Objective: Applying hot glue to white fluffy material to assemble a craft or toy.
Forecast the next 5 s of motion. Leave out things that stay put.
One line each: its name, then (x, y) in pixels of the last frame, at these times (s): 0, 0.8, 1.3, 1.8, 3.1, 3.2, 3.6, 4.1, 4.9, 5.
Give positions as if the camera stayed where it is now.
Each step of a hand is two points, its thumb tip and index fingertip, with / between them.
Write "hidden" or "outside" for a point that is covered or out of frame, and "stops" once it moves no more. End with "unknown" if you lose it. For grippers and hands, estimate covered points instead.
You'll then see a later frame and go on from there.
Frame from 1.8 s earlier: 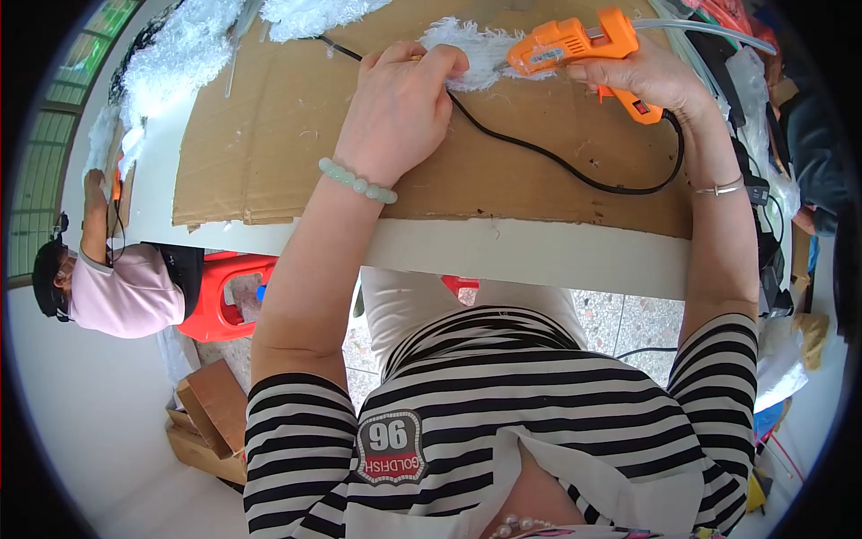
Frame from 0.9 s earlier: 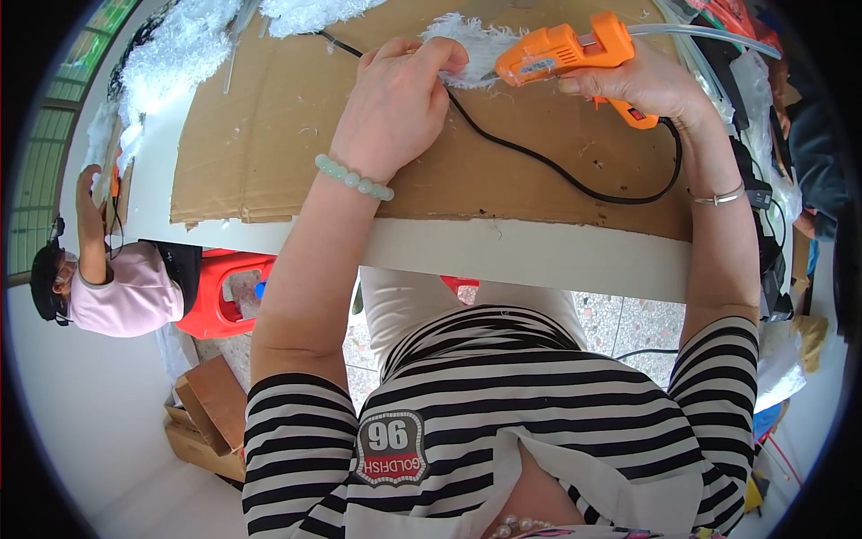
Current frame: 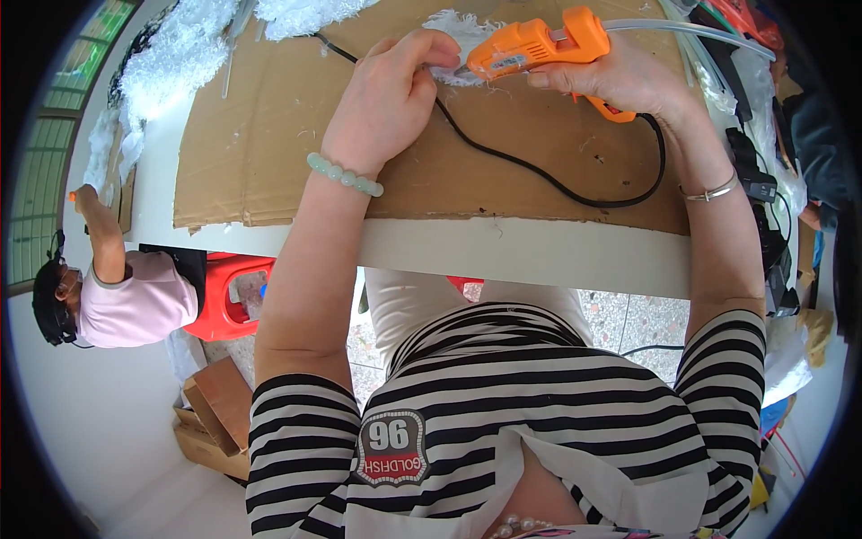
orange hot glue gun: (555, 46) (531, 46) (530, 43) (551, 49) (582, 34) (579, 31) (580, 7) (568, 8) (562, 15) (557, 14)
white fluffy fabric piece: (465, 43) (485, 37) stops
left hand: (413, 70)/(446, 50) (391, 56)/(401, 37) (390, 58)/(402, 41) (391, 59)/(405, 42) (407, 62)/(411, 44) (414, 69)/(410, 51) (430, 100)/(413, 86) (449, 89)/(449, 75) (466, 64)/(466, 53) (465, 64)/(466, 54)
right hand: (536, 83)/(547, 67) (509, 81)/(527, 68) (508, 77)/(524, 65) (533, 88)/(550, 75) (571, 67)/(565, 53) (559, 58)/(548, 47) (563, 12)/(552, 30) (545, 8)/(533, 2) (530, 8)/outside (526, 11)/outside

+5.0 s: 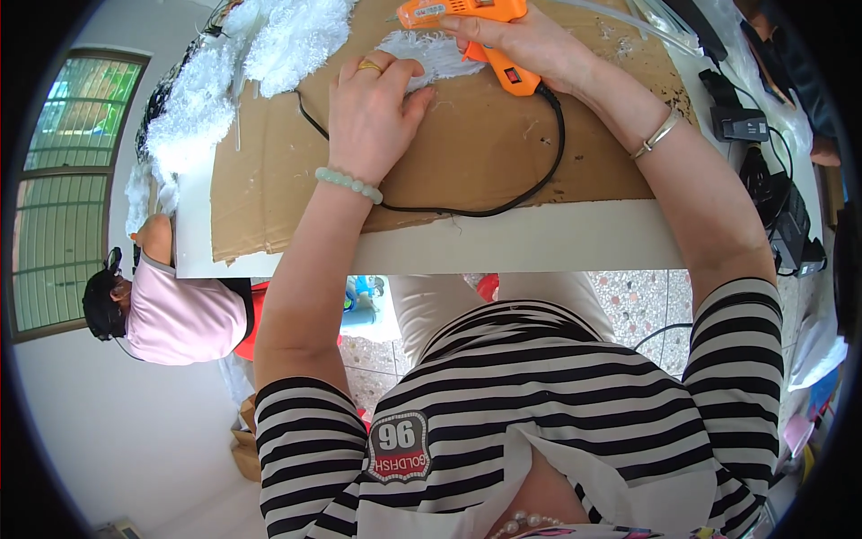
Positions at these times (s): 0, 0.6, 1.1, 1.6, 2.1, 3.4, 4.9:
orange hot glue gun: (477, 13) (474, 12) outside outside outside outside outside
left hand: (416, 84)/(413, 75) (399, 55)/(393, 45) (412, 63)/(390, 66) (385, 85)/(366, 84) (395, 60)/(388, 62) (372, 57)/(389, 37) (367, 74)/(387, 64)
right hand: (443, 22)/(427, 13) (445, 31)/(436, 22) outside outside outside (459, 2)/(460, 14) outside

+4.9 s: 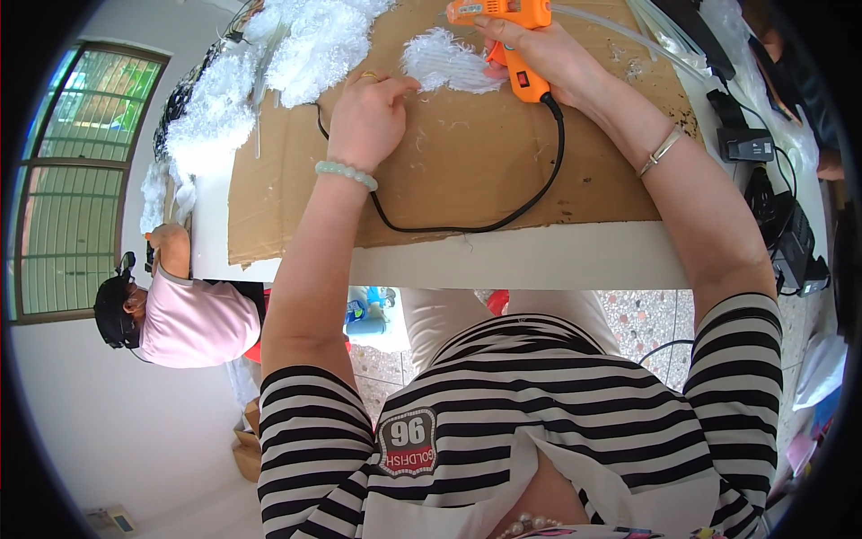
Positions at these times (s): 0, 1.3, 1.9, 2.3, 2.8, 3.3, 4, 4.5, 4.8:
orange hot glue gun: (509, 13) outside outside outside (519, 2) (505, 5) (528, 72) (510, 76) (506, 73)
white fluffy fabric piece: (451, 63) (451, 43) (438, 48) (422, 62) (418, 111) (427, 106) (435, 121) stops
left hand: (391, 91)/(411, 82) (430, 37)/(442, 25) (420, 51)/(418, 34) (414, 59)/(407, 44) (403, 102)/(404, 84) (422, 86)/(419, 79) (424, 87)/(423, 84) stops
right hand: (472, 11)/(460, 13) outside outside outside outside (475, 9)/(465, 7) (504, 108)/(514, 95) (485, 112)/(509, 102) (483, 110)/(507, 100)

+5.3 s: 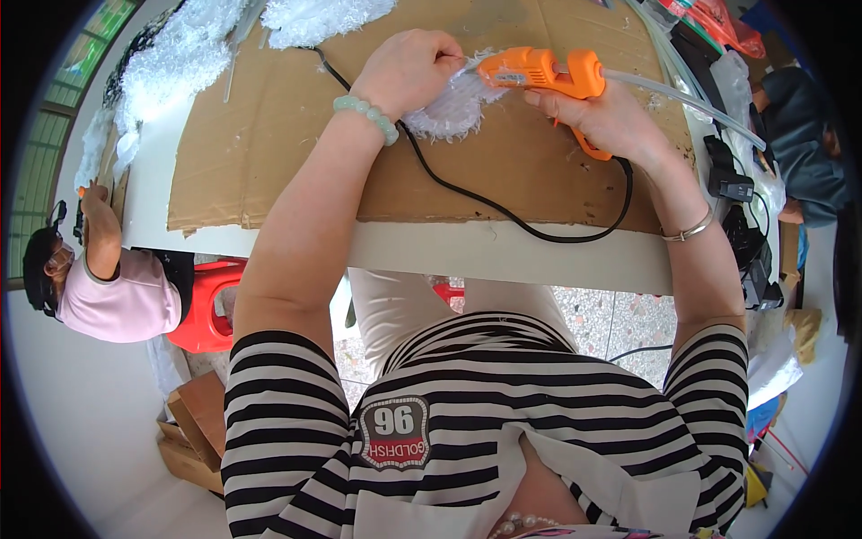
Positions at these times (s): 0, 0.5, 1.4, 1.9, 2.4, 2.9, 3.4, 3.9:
orange hot glue gun: (555, 75) (559, 70) (599, 61) (573, 61) (572, 60) (576, 63) (577, 62) (587, 69)
white fluffy fabric piece: (457, 100) (459, 98) (478, 89) (496, 76) stops
left hand: (455, 60)/(449, 57) (450, 60)/(451, 61) (461, 58)/(465, 61) (486, 89)/(474, 86) (485, 88)/(477, 86) unknown
right hand: (531, 99)/(544, 101) (539, 95)/(545, 87) (583, 67)/(574, 71) (552, 78)/(544, 73) (551, 79)/(550, 77) (548, 79)/(563, 89) (550, 81)/(563, 90) (563, 88)/(577, 99)

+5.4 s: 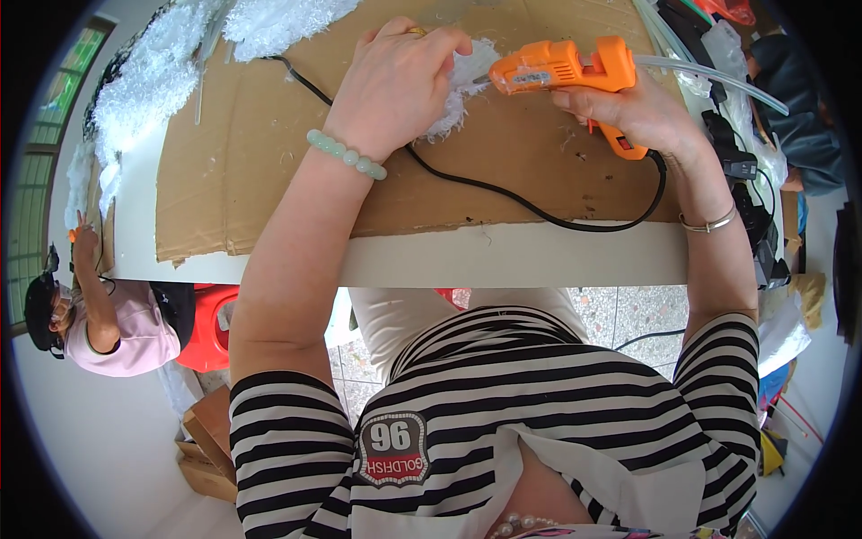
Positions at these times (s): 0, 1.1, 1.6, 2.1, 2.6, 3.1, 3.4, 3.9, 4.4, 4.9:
orange hot glue gun: (582, 70) (597, 50) (636, 23) (621, 23) (614, 21) (601, 23) (599, 23) (603, 24) (625, 28) (619, 24)
white fluffy fabric piece: (461, 86) (450, 89) (461, 69) (467, 61) (443, 66) (429, 84) (456, 58) (441, 60) (431, 80) (426, 86)
left hand: (438, 60)/(459, 51) (421, 56)/(450, 48) (464, 95)/(453, 71) (464, 93)/(461, 82) (429, 75)/(418, 75) (425, 51)/(414, 55) (476, 63)/(446, 48) (440, 61)/(445, 22) (437, 64)/(452, 50) (440, 61)/(444, 57)
right hand: (559, 100)/(559, 95) (574, 79)/(577, 85) (619, 11)/(605, 33) (599, 13)/(580, 23) (597, 19)/(569, 22) (578, 16)/(554, 7) (577, 16)/(554, 5) (580, 15)/(558, 9) (611, 7)/(596, 12) (601, 13)/(581, 8)

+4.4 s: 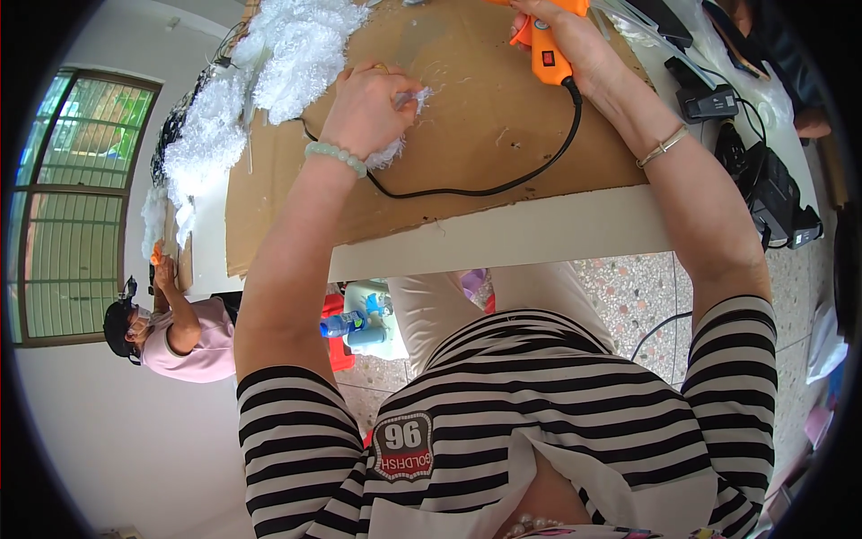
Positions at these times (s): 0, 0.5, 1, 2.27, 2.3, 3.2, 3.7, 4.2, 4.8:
white fluffy fabric piece: (407, 115) (403, 120) (388, 125) (408, 115) (408, 116) (399, 120) (371, 119) (377, 113) (382, 114)
left hand: (405, 101)/(415, 87) (406, 99)/(408, 95) (393, 86)/(399, 90) (406, 98)/(416, 77) (407, 97)/(415, 77) (413, 92)/(398, 74) (358, 87)/(356, 69) (378, 118)/(367, 76) (382, 115)/(361, 66)
right hand: outside/(508, 10) (512, 8)/(497, 11) (512, 9)/(495, 11) (511, 13)/(500, 24) (511, 13)/(501, 24) (510, 13)/(492, 14) (512, 14)/(496, 14) (510, 13)/(497, 20) (508, 13)/(505, 27)

